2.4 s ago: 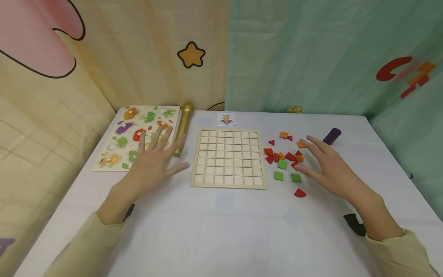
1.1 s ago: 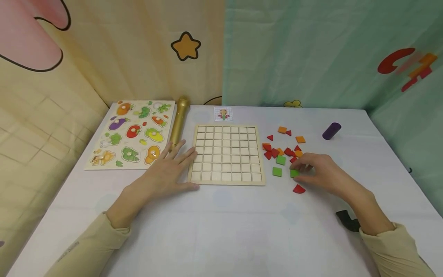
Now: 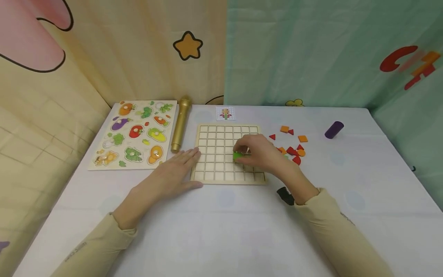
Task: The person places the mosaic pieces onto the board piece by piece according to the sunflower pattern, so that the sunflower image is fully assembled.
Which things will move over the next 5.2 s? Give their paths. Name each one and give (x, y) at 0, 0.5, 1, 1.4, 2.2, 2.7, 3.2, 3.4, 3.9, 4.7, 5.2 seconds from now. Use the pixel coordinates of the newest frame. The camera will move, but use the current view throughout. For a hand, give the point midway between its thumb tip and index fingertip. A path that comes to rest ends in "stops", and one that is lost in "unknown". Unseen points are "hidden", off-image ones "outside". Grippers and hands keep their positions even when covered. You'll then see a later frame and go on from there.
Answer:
green square tile: (284, 159) (284, 159) (284, 159) (284, 159) (284, 159) (284, 158) (282, 158) (273, 159) (247, 162) (230, 166) (230, 166)
right hand: (233, 158) (226, 159) (227, 159) (232, 154) (277, 149) (282, 160) (281, 162) (272, 162) (244, 165) (227, 169) (229, 167)

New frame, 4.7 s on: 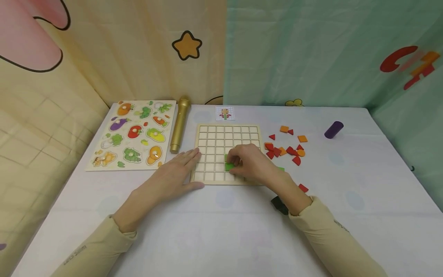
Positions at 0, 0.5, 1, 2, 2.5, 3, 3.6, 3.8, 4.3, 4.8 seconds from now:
green square tile: (281, 169) (281, 169) (281, 169) (281, 169) (279, 171) (243, 175) (231, 175) stops
right hand: (226, 170) (228, 167) (252, 151) (279, 164) (278, 173) (243, 177) (229, 177) (228, 178) (245, 161) (269, 149)

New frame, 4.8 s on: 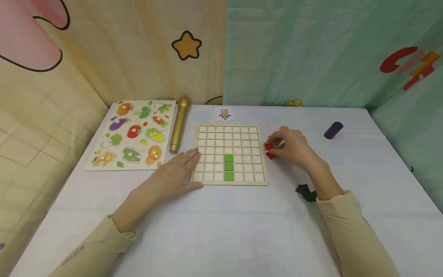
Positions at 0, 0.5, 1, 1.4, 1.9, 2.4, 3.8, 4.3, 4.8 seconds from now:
red quarter-circle tile: (268, 146) (269, 146) (249, 158) (239, 167) stops
red quarter-circle tile: (276, 152) (276, 152) (276, 152) (276, 152) (276, 152) hidden (230, 155) (220, 164) (219, 167)
right hand: (268, 149) (268, 150) (247, 162) (238, 167) (238, 166) (263, 150) (225, 158) (213, 164) (215, 166)

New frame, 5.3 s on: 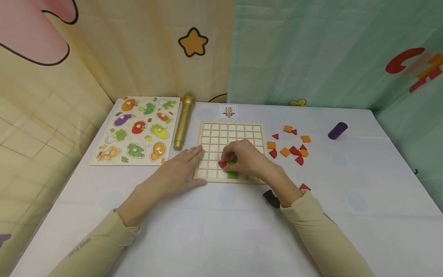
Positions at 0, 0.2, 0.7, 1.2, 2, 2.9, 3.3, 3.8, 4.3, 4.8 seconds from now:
orange square tile: (271, 145) (271, 145) (271, 145) (272, 145) (246, 144) (233, 148) stops
orange square tile: (288, 129) (288, 129) (288, 129) (288, 129) (288, 129) (288, 129) (288, 129) (288, 129) (289, 128) (269, 126)
right hand: (220, 167) (221, 167) (240, 150) (267, 145) (240, 145) (230, 148) (252, 134) (286, 124) (289, 128) (270, 127)

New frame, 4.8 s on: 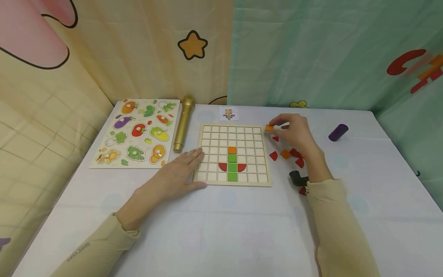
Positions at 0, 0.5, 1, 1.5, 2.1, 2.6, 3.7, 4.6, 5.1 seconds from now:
orange square tile: (269, 128) (243, 140) stops
orange square tile: (306, 140) (306, 140) (306, 140) (306, 140) (306, 140) (306, 139) (279, 130) (224, 141) (223, 143)
right hand: (270, 129) (242, 142) (240, 144) (250, 136) (291, 128) (303, 135) (275, 129) (218, 143) (221, 141)

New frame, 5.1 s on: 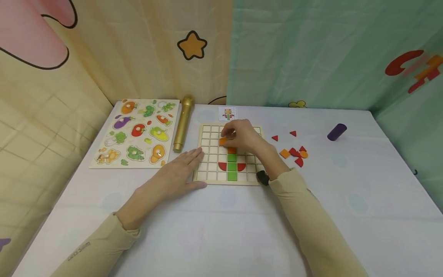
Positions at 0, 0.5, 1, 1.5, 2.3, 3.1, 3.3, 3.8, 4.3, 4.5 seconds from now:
orange square tile: (284, 154) (284, 154) (284, 154) (285, 153) (281, 149) (238, 133) (233, 132) (232, 135) hidden hidden
right hand: (221, 141) (231, 138) (265, 133) (281, 150) (277, 149) (234, 134) (228, 134) (228, 136) (222, 139) (220, 143)

